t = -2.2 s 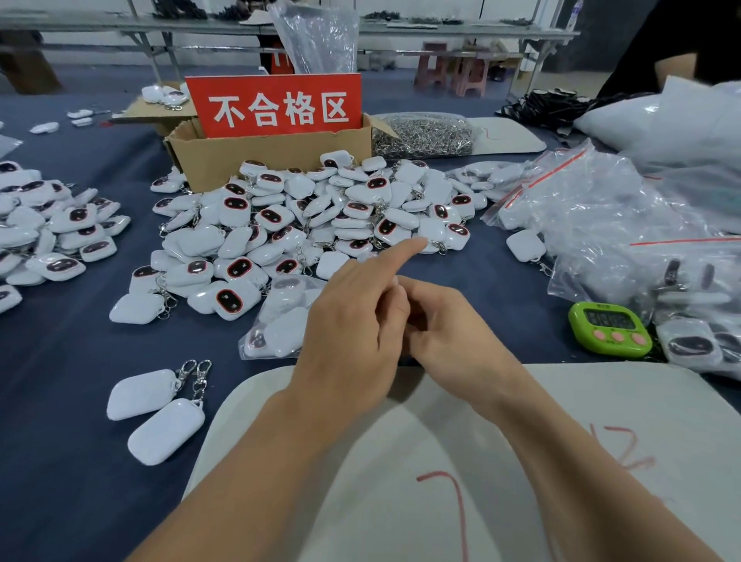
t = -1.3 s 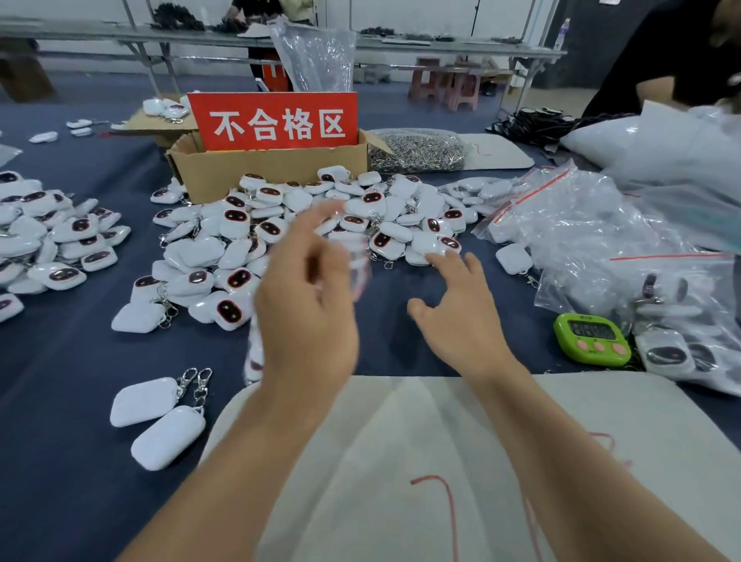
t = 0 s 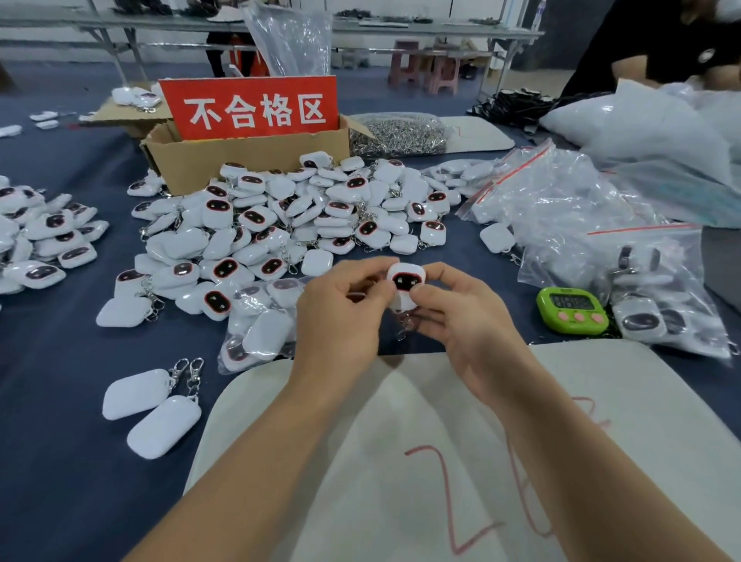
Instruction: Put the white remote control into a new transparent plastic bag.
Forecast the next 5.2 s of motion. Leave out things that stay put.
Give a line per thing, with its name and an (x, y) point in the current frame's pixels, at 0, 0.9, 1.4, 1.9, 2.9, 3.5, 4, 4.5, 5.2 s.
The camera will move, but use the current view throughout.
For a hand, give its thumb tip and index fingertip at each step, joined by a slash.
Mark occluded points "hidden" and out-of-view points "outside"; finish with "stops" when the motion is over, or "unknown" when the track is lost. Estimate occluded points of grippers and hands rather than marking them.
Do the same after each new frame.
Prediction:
clear zip bag of white remotes: (264, 324) (264, 324) (264, 324) (264, 324) (264, 324) (282, 322) (280, 321) (301, 274) (286, 325)
white keychain remote: (404, 286) (405, 288) (409, 284) (409, 284) (410, 282) (420, 284) hidden hidden hidden
left hand: (386, 283)/(397, 258) (396, 276)/(405, 267) (400, 275)/(412, 264) (398, 278)/(411, 265) (404, 283)/(405, 258) (381, 302)/(380, 277) (369, 291)/(380, 243) (281, 233)/(282, 182) (386, 319)/(404, 294)
right hand: (411, 297)/(403, 287) (410, 286)/(404, 291) (402, 299)/(403, 288) (402, 298)/(399, 283) (433, 265)/(414, 293) (429, 282)/(436, 290) (385, 304)/(359, 308) (452, 285)/(434, 291) (418, 259)/(408, 248)

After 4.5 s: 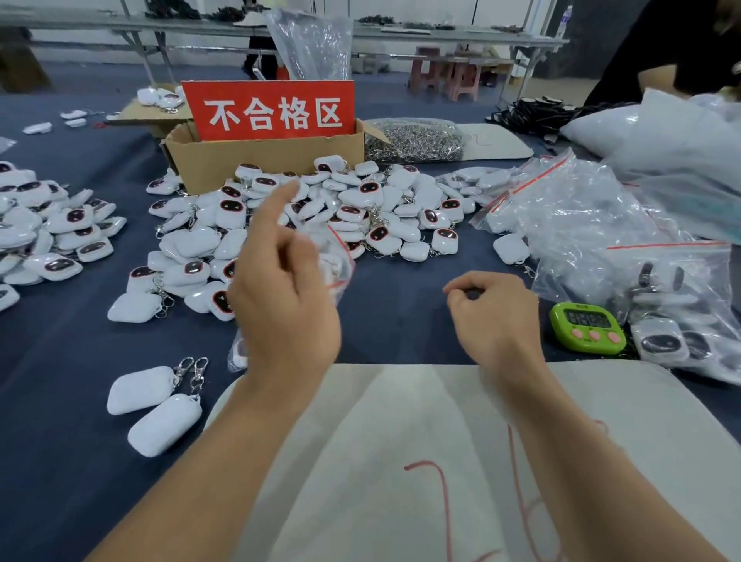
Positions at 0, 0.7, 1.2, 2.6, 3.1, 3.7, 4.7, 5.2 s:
clear zip bag of white remotes: (307, 278) (289, 328) (268, 334) stops
white keychain remote: (415, 250) (420, 262) (420, 294) (409, 304) (415, 301) (419, 297) (423, 289) (428, 296)
left hand: (289, 236)/(292, 185) (392, 326)/(411, 302) (409, 290)/(406, 263) (401, 294)/(416, 284) (410, 292)/(430, 278) (403, 305)/(406, 286) (415, 294)/(411, 289) (421, 312)/(416, 265)
right hand: (462, 294)/(443, 300) (428, 266)/(419, 254) (432, 278)/(407, 287) (409, 309)/(395, 301) (406, 320)/(400, 302) (420, 290)/(420, 273) (442, 274)/(426, 289) (441, 285)/(427, 295)

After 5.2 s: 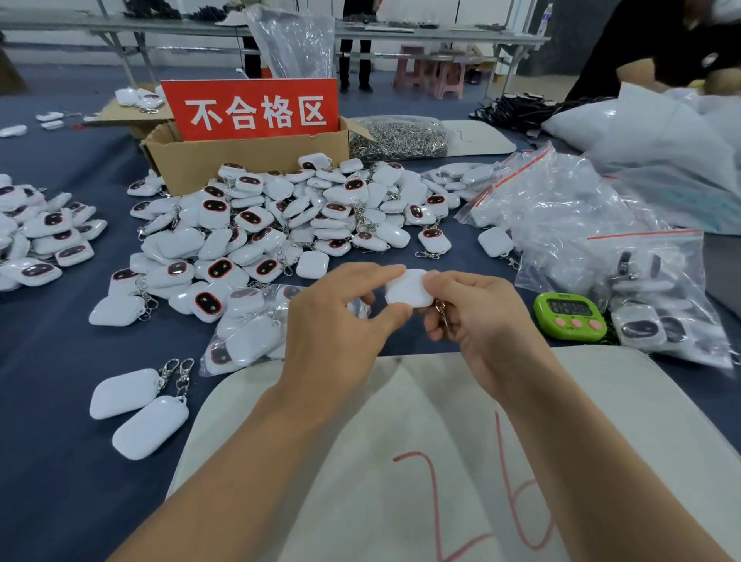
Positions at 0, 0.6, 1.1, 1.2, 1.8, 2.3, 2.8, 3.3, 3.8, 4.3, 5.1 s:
clear zip bag of white remotes: (252, 331) (257, 326) (235, 324) (258, 304) (253, 324) stops
white keychain remote: (433, 240) (433, 240) (433, 240) (433, 240) (424, 251) (423, 303) (399, 295) (400, 295) (396, 291) (404, 280) (400, 284)
left hand: (407, 305)/(400, 259) (362, 306)/(360, 302) (321, 268)/(334, 219) (294, 253)/(298, 207) (385, 325)/(391, 323) (370, 318)/(383, 287) (375, 277)/(393, 264) (380, 279)/(400, 267) (383, 278)/(389, 254) (383, 283)/(389, 268) (384, 300)/(391, 255)
right hand: (425, 278)/(412, 289) (420, 280)/(419, 297) (360, 276)/(346, 298) (414, 255)/(398, 245) (433, 262)/(420, 246) (416, 315)/(409, 296) (395, 298)/(369, 293) (399, 297)/(368, 292) (385, 320)/(360, 296) (410, 301)/(402, 280) (402, 290)/(398, 271)

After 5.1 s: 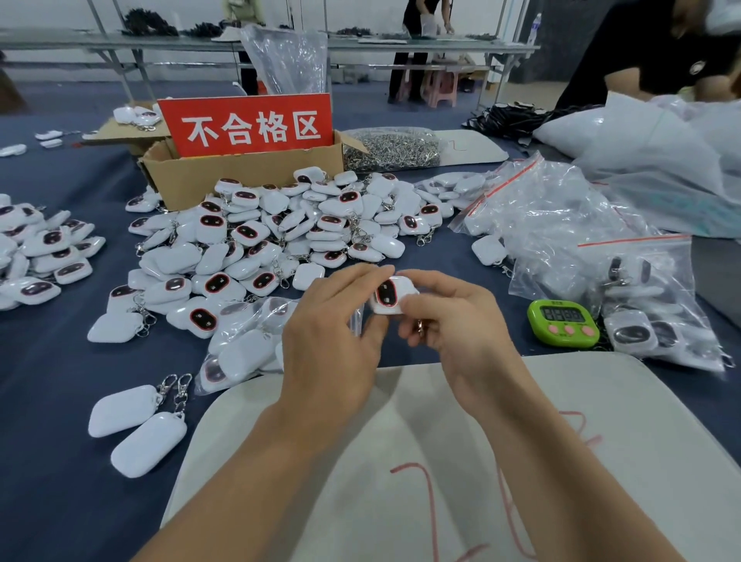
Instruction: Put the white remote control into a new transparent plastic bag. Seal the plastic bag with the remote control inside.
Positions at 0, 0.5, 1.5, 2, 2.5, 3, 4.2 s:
clear zip bag of white remotes: (249, 344) (259, 340) (366, 298) (397, 303) (393, 306) (394, 314) (389, 324)
white keychain remote: (394, 295) (408, 293) hidden hidden hidden hidden hidden
left hand: (379, 311)/(384, 267) (371, 310)/(338, 252) (347, 247)/(359, 203) (360, 274)/(357, 251) (347, 255)/(342, 253) (360, 266)/(364, 256) (388, 288)/(392, 285)
right hand: (396, 301)/(392, 283) (422, 273)/(426, 311) (382, 308)/(378, 272) (440, 253)/(448, 263) (455, 250)/(452, 265) (426, 265)/(424, 273) (383, 293)/(397, 302)

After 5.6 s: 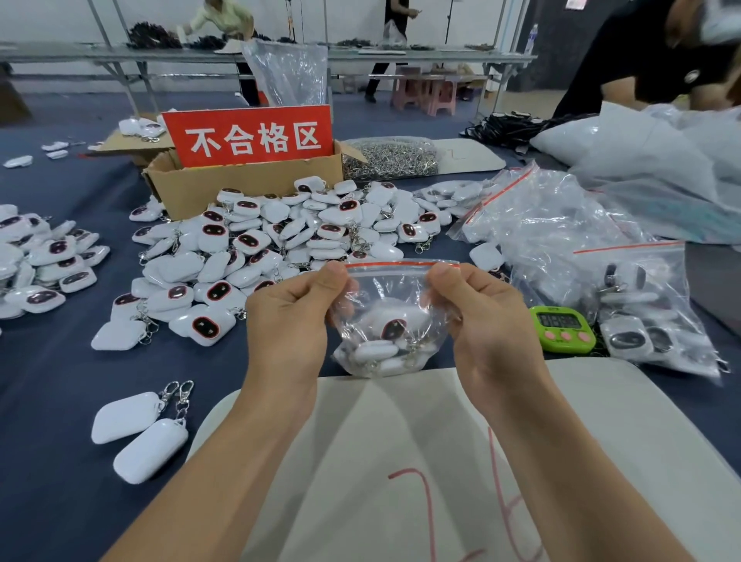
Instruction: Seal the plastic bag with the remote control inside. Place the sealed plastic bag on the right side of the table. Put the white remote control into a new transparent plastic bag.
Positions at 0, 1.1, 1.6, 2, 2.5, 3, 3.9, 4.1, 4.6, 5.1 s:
clear zip bag of white remotes: (390, 319) (461, 290) (684, 324) (683, 334) stops
empty clear zip bag: hidden hidden hidden (560, 246) (512, 223) (333, 285) (369, 345) (316, 275) (352, 292) (280, 315)
left hand: (336, 255)/(355, 274) (450, 277)/(449, 319) (603, 316)/(578, 272) (534, 257)/(521, 270) (450, 231)/(461, 257) (369, 334)/(378, 344) (348, 328)/(358, 306) (258, 283)/(254, 264) (364, 312)/(330, 242) (380, 376)/(408, 288)
right hand: (429, 270)/(424, 289) (478, 304)/(463, 284) (694, 341)/(691, 299) (573, 333)/(541, 301) (550, 333)/(528, 317) (357, 265)/(320, 293) (364, 316)/(378, 312) (401, 275)/(413, 256) (388, 318)/(367, 319) (395, 316)/(382, 319)

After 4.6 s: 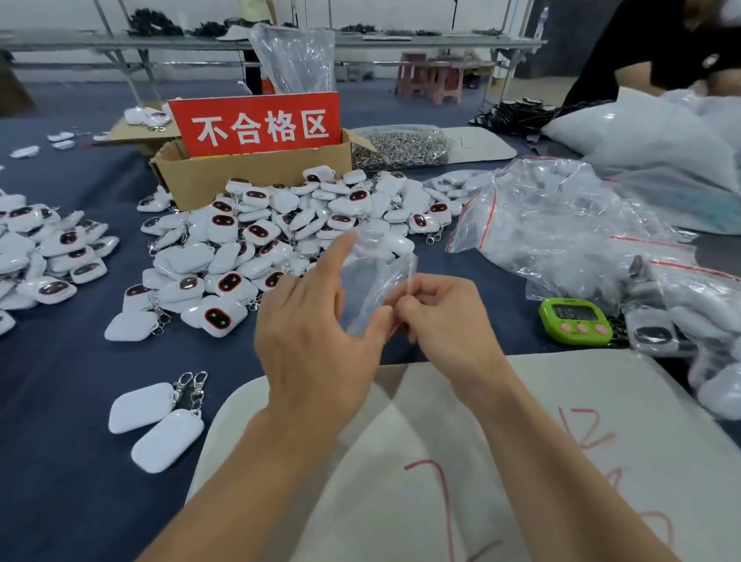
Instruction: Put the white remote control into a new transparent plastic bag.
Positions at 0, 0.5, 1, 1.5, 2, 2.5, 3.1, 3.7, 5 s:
empty clear zip bag: (373, 284) (299, 307) (314, 330) (222, 330) (216, 331) stops
white keychain remote: hidden hidden hidden hidden hidden (409, 307) (433, 330) (392, 317) (394, 316)
left hand: (379, 304)/(345, 233) (396, 368)/(424, 280) (382, 354)/(370, 252) (288, 350)/(294, 256) (289, 332)/(274, 247) (354, 336)/(334, 241) (385, 339)/(395, 309) (380, 311)/(393, 291) (389, 304)/(405, 297)
right hand: (402, 311)/(381, 311) (408, 308)/(395, 311) (391, 329)/(363, 336) (360, 269)/(394, 217) (331, 262)/(347, 223) (402, 305)/(412, 284) (403, 335)/(413, 302) (391, 317)/(379, 309) (389, 339)/(374, 321)

